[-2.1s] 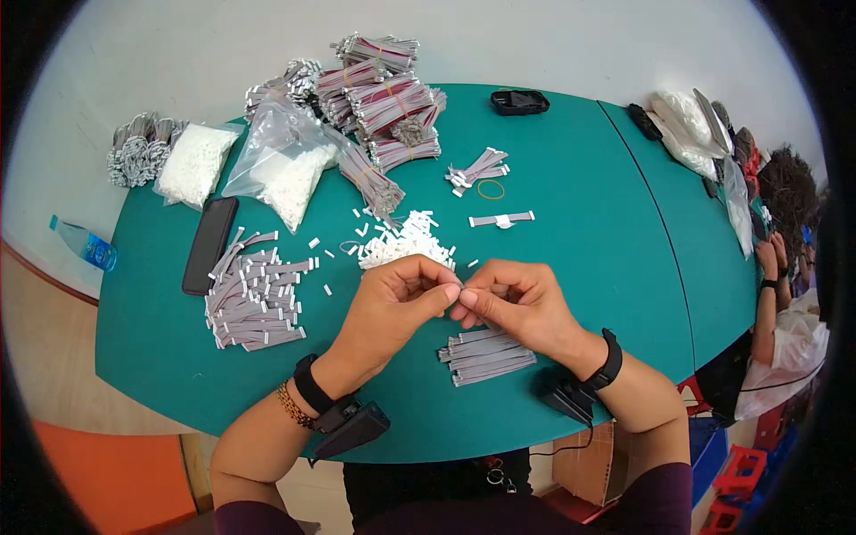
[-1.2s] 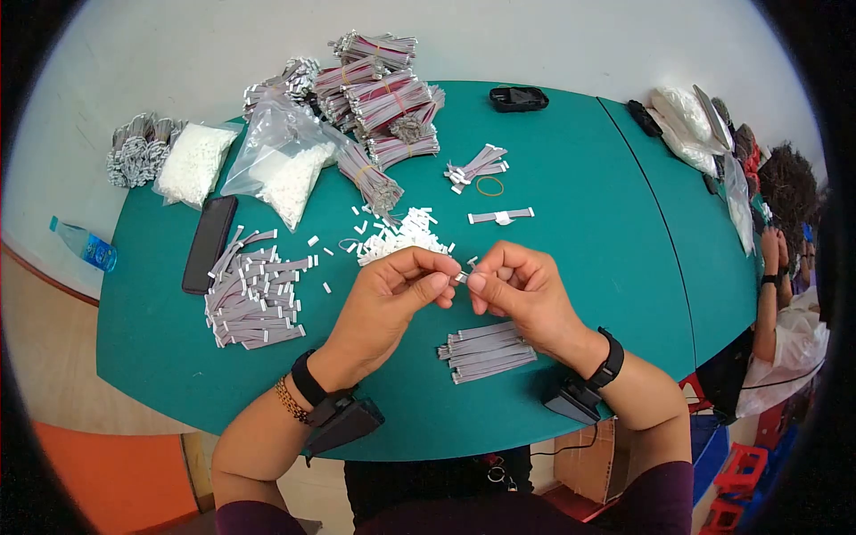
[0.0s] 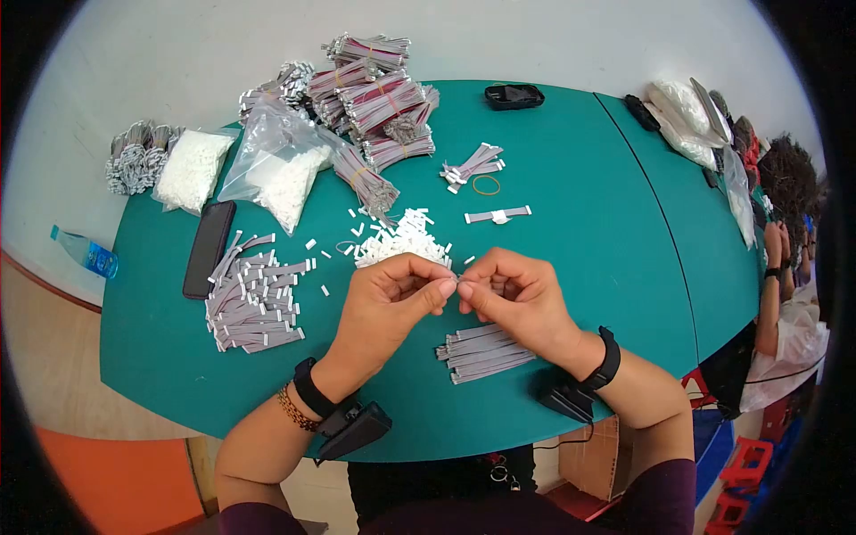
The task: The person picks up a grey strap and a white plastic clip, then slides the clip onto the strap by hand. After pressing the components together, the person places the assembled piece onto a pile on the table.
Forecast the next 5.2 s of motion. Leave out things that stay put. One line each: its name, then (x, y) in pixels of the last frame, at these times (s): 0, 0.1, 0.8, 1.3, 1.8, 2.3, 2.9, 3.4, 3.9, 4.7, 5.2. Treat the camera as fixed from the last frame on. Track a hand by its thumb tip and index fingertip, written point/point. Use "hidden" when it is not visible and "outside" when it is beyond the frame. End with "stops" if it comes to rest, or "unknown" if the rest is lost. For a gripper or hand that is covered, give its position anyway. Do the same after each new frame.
grey ribbon strap: (479, 285) (482, 288) (463, 285) (461, 289) (463, 288) stops
right hand: (466, 290)/(469, 292) (465, 294)/(469, 295) (469, 289)/(474, 293) (466, 296)/(475, 300) (467, 295)/(474, 300) (467, 296)/(476, 301) (467, 295)/(476, 301) (467, 295)/(479, 302) (470, 293)/(481, 299) (470, 289)/(474, 302) (470, 299)/(474, 314)

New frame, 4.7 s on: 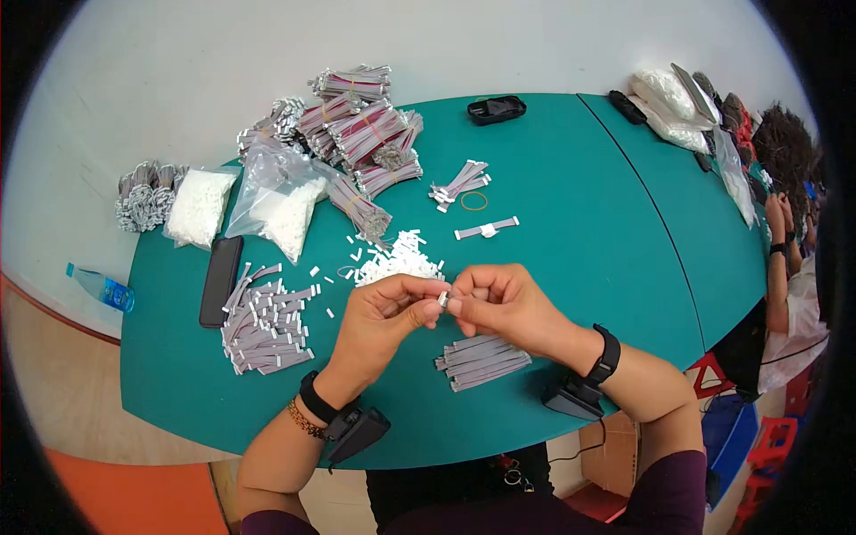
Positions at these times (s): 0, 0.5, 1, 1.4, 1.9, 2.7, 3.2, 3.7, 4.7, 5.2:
grey ribbon strap: (453, 300) (452, 302) (452, 305) (449, 300) (449, 302) (450, 315) (450, 314) (451, 313) (448, 273) (457, 316)
white plastic clip: (443, 300) (441, 304) (442, 308) (440, 300) (442, 300) (441, 308) (442, 310) (444, 310) (497, 254) (468, 346)
left hand: (437, 305)/(444, 291) (439, 315)/(444, 295) (440, 316)/(443, 297) (436, 304)/(438, 294) (436, 295)/(442, 296) (434, 300)/(439, 314) (435, 300)/(439, 316) (439, 307)/(437, 316) (417, 281)/(416, 286) (437, 297)/(438, 288)
right hand: (453, 302)/(459, 314) (452, 311)/(458, 325) (451, 313)/(456, 325) (456, 299)/(456, 318) (454, 303)/(458, 307) (454, 308)/(459, 317) (453, 309)/(460, 317) (452, 313)/(461, 319) (468, 268)/(469, 272) (453, 303)/(456, 308)

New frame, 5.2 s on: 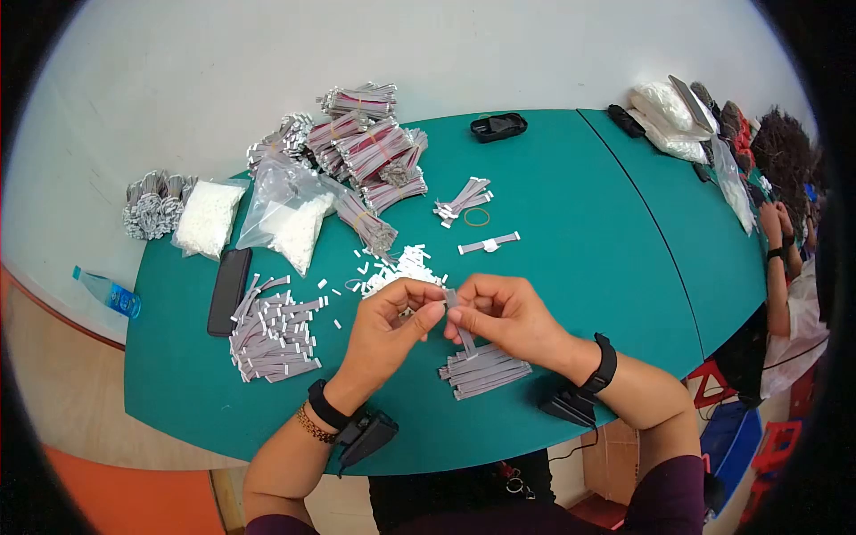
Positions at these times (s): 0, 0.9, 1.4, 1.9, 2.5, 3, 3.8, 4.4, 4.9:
grey ribbon strap: (460, 326) (458, 329) (459, 333) (459, 336) (459, 334) (452, 308) (449, 310) (456, 303) (454, 312)
left hand: (441, 308)/(442, 300) (438, 310)/(439, 307) (438, 310)/(441, 309) (439, 311)/(443, 309) (441, 311)/(440, 309) (442, 313)/(441, 308) (439, 313)/(439, 315) (404, 331)/(407, 323) (440, 329)/(440, 320)

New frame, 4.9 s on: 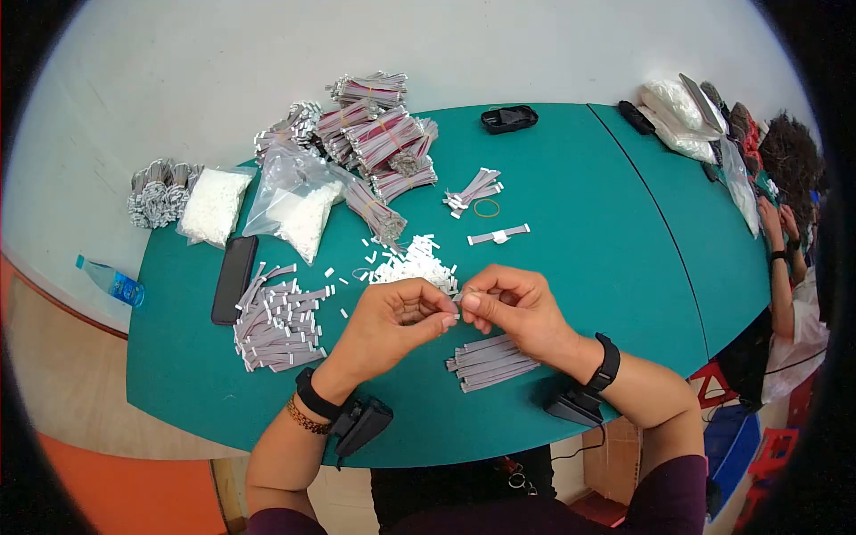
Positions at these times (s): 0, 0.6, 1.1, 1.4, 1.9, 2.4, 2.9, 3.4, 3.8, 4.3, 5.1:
left hand: (449, 319)/(449, 311) (446, 306)/(452, 290) (441, 308)/(448, 298) (443, 307)/(451, 299) (443, 310)/(454, 299) stops
right hand: (470, 301)/(464, 305) (470, 303)/(466, 309) (467, 313)/(472, 320) stops

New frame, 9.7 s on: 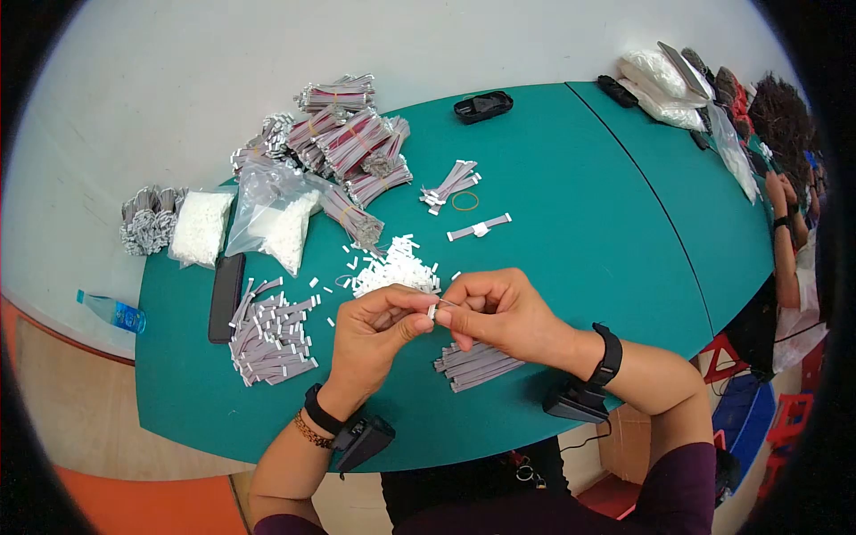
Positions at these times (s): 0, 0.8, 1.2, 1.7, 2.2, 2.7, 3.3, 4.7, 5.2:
left hand: (428, 321)/(431, 300) (422, 320)/(427, 298) (423, 321)/(428, 299) (423, 322)/(428, 299) (423, 321)/(429, 301) (410, 302)/(415, 291) (425, 315)/(426, 302) (408, 297)/(420, 288) (421, 310)/(428, 294)

